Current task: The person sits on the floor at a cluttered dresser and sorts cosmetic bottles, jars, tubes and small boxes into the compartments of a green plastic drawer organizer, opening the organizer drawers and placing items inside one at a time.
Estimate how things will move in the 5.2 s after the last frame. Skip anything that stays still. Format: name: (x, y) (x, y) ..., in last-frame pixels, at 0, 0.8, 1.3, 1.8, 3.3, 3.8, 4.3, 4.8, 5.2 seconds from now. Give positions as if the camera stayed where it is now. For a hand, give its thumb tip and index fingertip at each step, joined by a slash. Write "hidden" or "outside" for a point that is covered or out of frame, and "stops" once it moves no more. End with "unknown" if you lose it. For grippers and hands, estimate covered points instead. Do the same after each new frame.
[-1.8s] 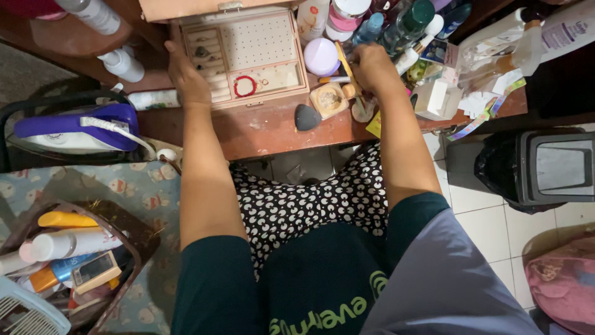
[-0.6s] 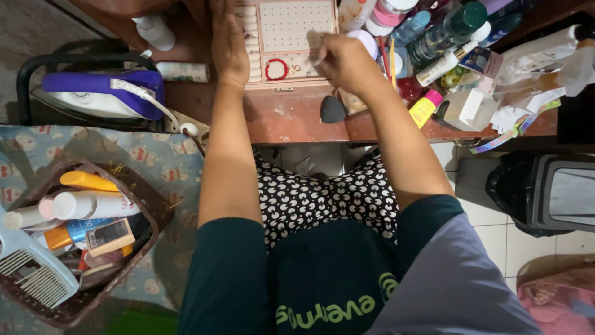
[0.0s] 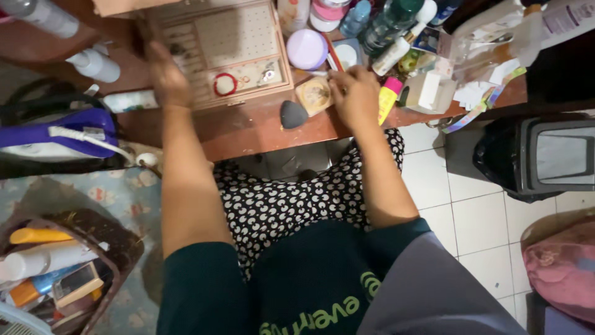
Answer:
pink jewelry box: (225, 51) (221, 56) (220, 54) (231, 57) (221, 35) (217, 36) (223, 64) (209, 50) (208, 42)
left hand: (156, 45)/(153, 20) (147, 44)/(144, 10) (156, 46)/(139, 16) (144, 30)/(155, 16) (237, 76)/(217, 49) (197, 89)/(189, 83) (205, 232)/(178, 228) (229, 53)/(195, 24) (216, 50)/(186, 29)
right hand: (332, 85)/(333, 75) (340, 96)/(334, 83) (360, 90)/(375, 74) (276, 9)/outside (272, 67)/(268, 41) (228, 87)/(219, 70) (292, 118)/(294, 112) (452, 105)/(454, 105) (443, 105)/(447, 103)

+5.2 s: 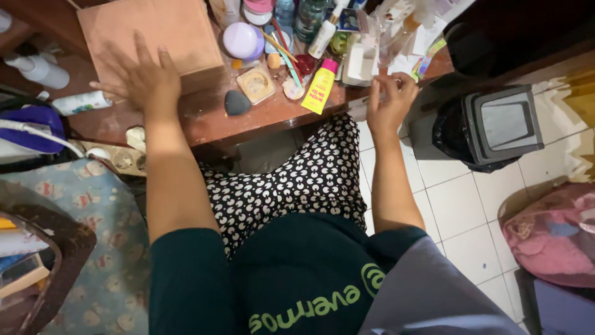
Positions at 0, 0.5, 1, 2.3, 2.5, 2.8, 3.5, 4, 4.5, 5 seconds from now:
white cotton pad: hidden hidden (376, 63) (266, 30) (231, 16) outside (131, 0) (131, 46) (181, 85) (204, 71)
left hand: (161, 50)/(131, 35) (124, 87)/(102, 86) (177, 80)/(144, 68) (256, 79)/(237, 72) (194, 83)/(115, 84) (193, 84)/(111, 88) (196, 84)/(114, 98) (192, 81)/(116, 102) (195, 86)/(121, 68) (197, 87)/(138, 50)
right hand: (381, 82)/(383, 79) (375, 77)/(380, 73) (361, 72)/(375, 56) (266, 42)/(269, 21) (193, 12)/outside (179, 1)/(178, 1) (130, 21)/(126, 17) (152, 57)/(143, 54) (188, 68)/(177, 63) (191, 41)/(183, 29)

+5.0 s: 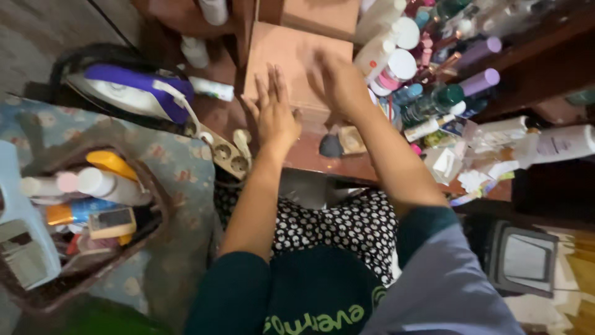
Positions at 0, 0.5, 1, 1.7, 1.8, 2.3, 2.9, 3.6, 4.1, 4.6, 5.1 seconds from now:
pink jewelry box: (297, 73) (303, 68) (300, 74) (305, 110) stops
white cotton pad: (312, 106) (335, 105) (314, 121) (285, 141) (285, 141) (285, 141) (285, 141) (285, 141) (285, 141) (285, 141) (391, 47)
green plastic drawer organizer: (93, 318) (93, 318) (93, 318) (93, 318) (93, 318) outside (272, 127) (319, 56) (323, 46) (340, 74) (340, 74)
left hand: (298, 114)/(275, 68) (296, 104)/(280, 64) (251, 73)/(230, 48) outside outside outside (118, 180)/(148, 132) (225, 43)/(217, 20) (242, 27)/(194, 22) (233, 47)/(187, 37) (303, 100)/(261, 70)
right hand: (318, 80)/(317, 69) (340, 109)/(346, 107) (254, 105)/(255, 91) (186, 240)/(168, 233) (151, 299)/(120, 284) outside/(121, 306) (406, 145)/(356, 107) (387, 87)/(370, 68) (384, 64)/(389, 53) (339, 105)/(350, 93) (389, 69)/(401, 52)

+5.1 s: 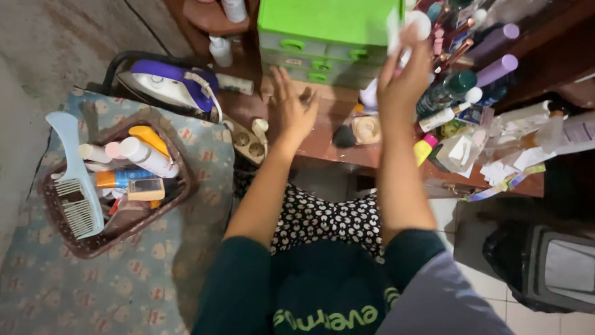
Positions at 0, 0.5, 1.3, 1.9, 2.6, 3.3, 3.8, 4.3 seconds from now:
white cotton pad: (394, 33) hidden hidden hidden hidden (350, 120) stops
pair of white lotion bottles: (385, 46) (385, 46) (385, 46) (385, 46) (385, 46) (385, 46) (388, 41) (459, 60)
left hand: (318, 94)/(280, 67) (324, 86)/(282, 71) (322, 88)/(279, 52) (306, 83)/(269, 52) (346, 151)/(349, 126) (359, 146)/(352, 121) (359, 144)/(352, 120) (375, 150)/(351, 110)
right hand: (397, 56)/(407, 38) outside (298, 43)/(295, 37) (304, 110)/(305, 96) (381, 151)/(390, 144) (359, 107)/(381, 88) (376, 61)/(392, 21) (449, 98)/(482, 48)

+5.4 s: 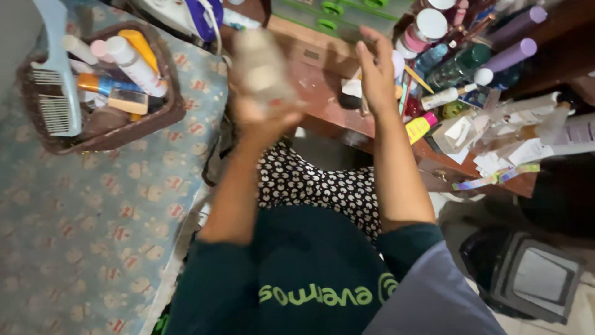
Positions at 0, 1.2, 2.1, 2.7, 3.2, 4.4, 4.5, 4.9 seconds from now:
pair of white lotion bottles: (260, 70) (12, 191) (19, 199) stops
round lavender jar: (397, 63) (307, 78) (306, 55) (283, 56) stops
pink jar with white lid: (412, 42) (412, 42) (412, 42) (412, 42) (428, 4) (335, 79) (340, 82) (318, 80)
small white-lidded jar: hidden hidden hidden hidden (405, 47) (303, 86) (300, 85) (302, 92)
small pink-lidded jar: hidden hidden hidden hidden outside (332, 70) (323, 77) (346, 84)
left hand: (293, 108)/(264, 77) (45, 207)/outside (319, 90)/(316, 57) (378, 88)/(379, 62) (409, 63)/(394, 39) (318, 106)/(311, 85) (319, 107)/(318, 88) (315, 101)/(308, 71)
right hand: (360, 50)/(364, 33) (299, 100)/(309, 57) (418, 46)/(428, 13) (410, 40)/(409, 31) (427, 34)/(427, 11) (319, 95)/(317, 70) (324, 98)/(324, 75) (316, 96)/(313, 76)

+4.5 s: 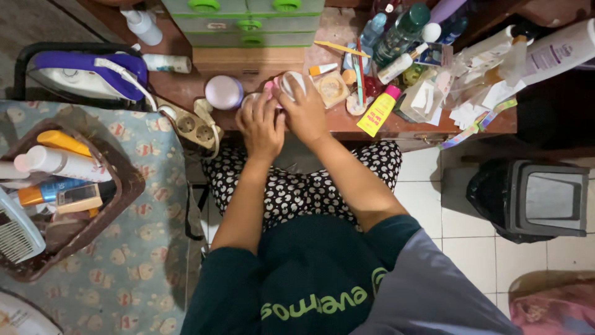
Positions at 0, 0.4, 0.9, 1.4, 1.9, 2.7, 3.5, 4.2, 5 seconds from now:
pink jar with white lid: (291, 86) (267, 92) (269, 91) (274, 94) stops
small white-lidded jar: (252, 102) (257, 109) (246, 111) (241, 108) (238, 110) (246, 109) stops
small pink-lidded jar: (271, 87) (297, 87) (297, 87) (301, 86) (261, 93) stops
dark green translucent bottle: (402, 35) (402, 35) (402, 35) (402, 35) (411, 24) (445, 4) outside outside outside
dark red perfume bottle: (385, 8) (385, 8) (385, 8) (385, 8) (385, 8) (385, 8) (385, 8) outside outside
left hand: (280, 115)/(272, 97) (274, 110)/(256, 85) (270, 117)/(256, 91) (284, 117)/(269, 102) (283, 118)/(262, 93) (345, 98)/(326, 71) outside (240, 23)/outside (364, 49)/(358, 21)
right hand: (281, 106)/(272, 85) (273, 107)/(261, 91) (273, 118)/(258, 91) (296, 92)/(301, 89) (359, 45)/(389, 17) outside outside outside outside

